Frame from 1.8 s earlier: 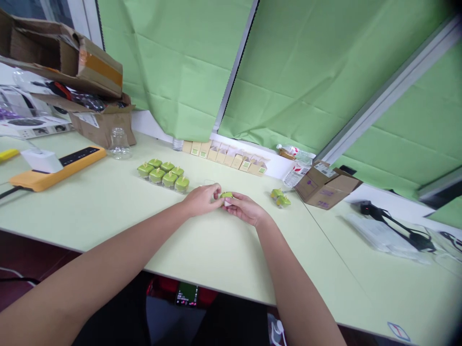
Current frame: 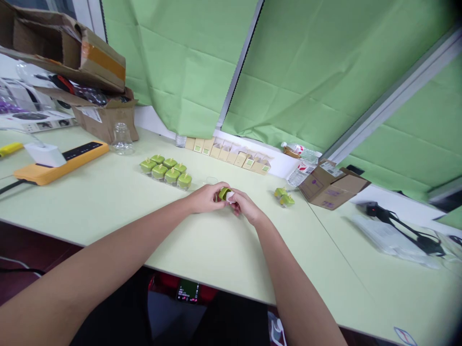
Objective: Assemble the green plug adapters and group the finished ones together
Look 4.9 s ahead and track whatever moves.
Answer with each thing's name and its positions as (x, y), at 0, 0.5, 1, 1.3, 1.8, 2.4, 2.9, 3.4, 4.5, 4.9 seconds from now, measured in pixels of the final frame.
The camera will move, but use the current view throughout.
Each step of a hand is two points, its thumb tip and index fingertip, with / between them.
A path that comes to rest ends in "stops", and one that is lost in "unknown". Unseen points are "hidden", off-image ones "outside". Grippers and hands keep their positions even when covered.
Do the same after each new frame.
green square cap: (224, 194) (224, 189) (224, 191) (225, 193) (224, 186) (223, 184) (225, 186) (223, 190) (232, 184) (227, 186)
left hand: (226, 204)/(232, 193) (224, 197)/(228, 185) (226, 199)/(232, 184) (227, 200)/(232, 186) (227, 193)/(228, 179) (224, 192)/(228, 179) (224, 193)/(231, 180) (222, 195)/(234, 183) (224, 189)/(231, 174) (224, 187)/(225, 185)
right hand: (231, 199)/(226, 198) (233, 199)/(238, 201) (228, 190)/(225, 190) (229, 191)/(226, 192) (234, 184)/(235, 185) (231, 185)/(232, 184) (232, 188)/(230, 186) (228, 192)/(223, 192) (232, 187)/(229, 185) (229, 189)/(227, 185)

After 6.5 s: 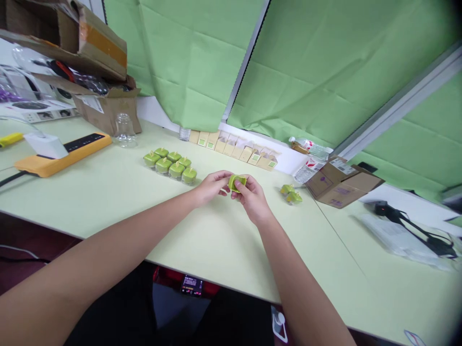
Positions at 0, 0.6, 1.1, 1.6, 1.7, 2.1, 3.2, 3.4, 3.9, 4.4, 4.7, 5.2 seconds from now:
green square cap: (237, 184) (235, 182) (229, 176) (227, 176) (227, 176) (228, 176) (225, 176) (226, 176) (226, 177) (226, 178) (229, 176) (227, 180)
white plastic insert: hidden hidden (243, 192) (238, 183) (238, 182) (239, 180) (231, 179) (232, 178) (232, 179) (233, 180) (235, 178) (233, 182)
left hand: (233, 180)/(236, 180) (235, 177)/(236, 179) (228, 172)/(228, 175) (227, 170)/(226, 174) (227, 170)/(227, 174) (228, 171)/(229, 173) (227, 173)/(228, 175) (227, 172)/(228, 174) (228, 172)/(228, 176) (229, 172)/(228, 176) (229, 170)/(229, 175) (231, 178)/(233, 178)
right hand: (236, 181)/(238, 182) (236, 182)/(237, 176) (238, 194)/(238, 190) (237, 189)/(240, 177) (238, 188)/(239, 177) (238, 184)/(242, 177) (231, 184)/(234, 175) (230, 185)/(235, 175) (232, 184)/(231, 177) (230, 184)/(236, 176) (234, 183)/(241, 175) (237, 188)/(234, 178)

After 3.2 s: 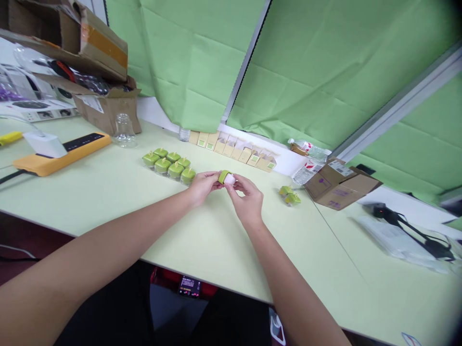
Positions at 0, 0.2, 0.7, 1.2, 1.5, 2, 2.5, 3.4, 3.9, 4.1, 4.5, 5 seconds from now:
green square cap: (224, 177) (224, 176) (224, 178) (225, 178) (227, 177) (225, 180) (229, 184) (232, 196) (236, 193) (241, 190) (241, 186) (239, 185)
clear plastic cup base: hidden hidden hidden hidden hidden hidden hidden hidden hidden hidden (218, 181) (225, 192)
left hand: (225, 173)/(226, 175) (225, 173)/(227, 175) (226, 173)/(227, 176) (227, 172)/(227, 176) (228, 171)/(228, 175) (229, 178)/(231, 179) (233, 181)/(233, 182) (236, 188)/(232, 190) (230, 182)/(229, 180) (220, 178)/(224, 172) (219, 188)/(221, 170) (227, 198)/(231, 180)
right hand: (229, 185)/(232, 176) (228, 185)/(233, 176) (230, 184)/(230, 177) (229, 184)/(234, 177) (232, 183)/(240, 176) (235, 188)/(233, 179) (238, 186)/(235, 177) (230, 191)/(228, 188) (234, 186)/(235, 188) (240, 182)/(241, 185) (243, 179)/(244, 182) (244, 177)/(245, 179)

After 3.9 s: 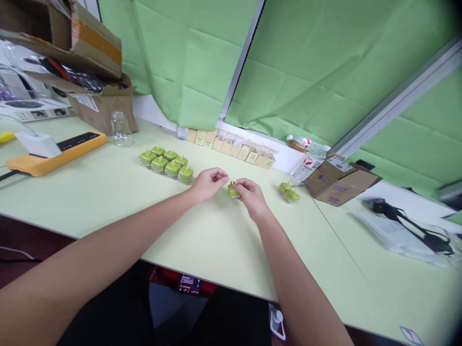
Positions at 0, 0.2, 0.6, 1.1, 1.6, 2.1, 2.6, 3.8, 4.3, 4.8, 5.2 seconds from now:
green square cap: (234, 190) (239, 187) (239, 183) (236, 182) (234, 182) (228, 188) (227, 190) hidden (294, 202) (299, 203) (299, 203)
clear plastic cup base: hidden hidden (216, 179) (223, 189) (225, 191) (225, 194) (225, 196) hidden (292, 207) (298, 208) (298, 208)
green square cap: (186, 172) (186, 172) (186, 172) (186, 172) (186, 172) (186, 172) (186, 172) (186, 172) (186, 172) (202, 183) (218, 195)
clear plastic cup base: (185, 180) (185, 180) (185, 180) (185, 180) (185, 180) (185, 180) (185, 180) (185, 180) (185, 180) (201, 190) (217, 201)
left hand: (228, 179)/(227, 178) (218, 175)/(221, 169) (217, 186)/(219, 168) (226, 196)/(229, 177) (227, 198)/(232, 180) (229, 200)/(234, 182) (230, 201)/(234, 182) (226, 197)/(231, 179) (227, 196)/(231, 180) (197, 165)/(199, 164) (228, 183)/(230, 178)
right hand: (232, 184)/(233, 185) (238, 180)/(240, 182) (241, 176)/(242, 179) (242, 174)/(243, 176) (239, 175)/(239, 178) (232, 180)/(231, 184) (230, 182)/(229, 187) unknown

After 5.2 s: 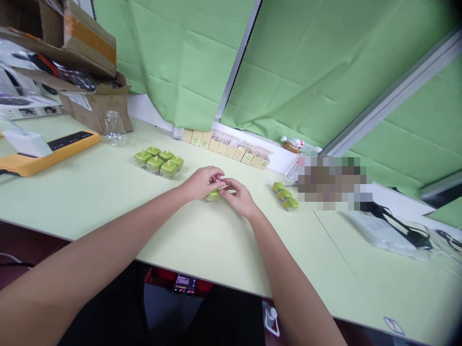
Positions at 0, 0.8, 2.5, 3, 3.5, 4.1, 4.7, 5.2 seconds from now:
green square cap: (213, 194) (215, 189) (241, 183) (231, 185) (219, 186) (226, 188) stops
clear plastic cup base: (212, 200) (213, 195) (210, 185) hidden hidden hidden hidden hidden
white plastic insert: hidden hidden (238, 189) (232, 188) (225, 186) (227, 193) (226, 195) (234, 192)
left hand: (224, 183)/(225, 178) (221, 203)/(223, 187) unknown
right hand: (221, 191)/(219, 183) (219, 185)/(215, 184) (232, 185)/(237, 181) (244, 181)/(247, 178) (226, 181)/(221, 186) (228, 189)/(222, 188) (227, 194)/(222, 191) (231, 189)/(225, 188)

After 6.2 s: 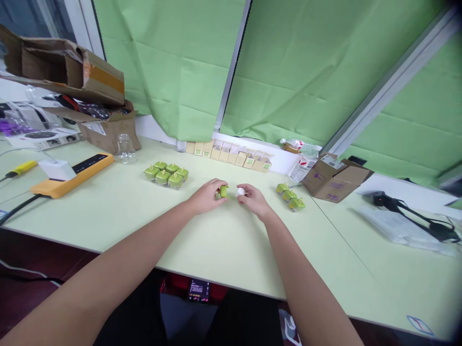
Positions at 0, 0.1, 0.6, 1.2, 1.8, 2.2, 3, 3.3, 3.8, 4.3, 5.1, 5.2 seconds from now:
left hand: (226, 200)/(230, 187) (226, 199)/(229, 186) (226, 199)/(230, 187) (232, 199)/(236, 188) (235, 203)/(240, 191) (234, 203)/(239, 191) (232, 200)/(239, 191) (232, 199)/(239, 190) (232, 199)/(239, 190) (229, 198)/(238, 190) (233, 199)/(239, 189) (234, 198)/(237, 188)
right hand: (238, 197)/(237, 188) (238, 198)/(237, 189) (237, 201)/(237, 190) (230, 192)/(227, 191) (233, 197)/(231, 195) (234, 197)/(232, 197) (232, 197)/(230, 195) (233, 196)/(230, 194) (232, 195)/(232, 195) (229, 196)/(229, 194) (230, 195)/(229, 193) (231, 192)/(230, 192)

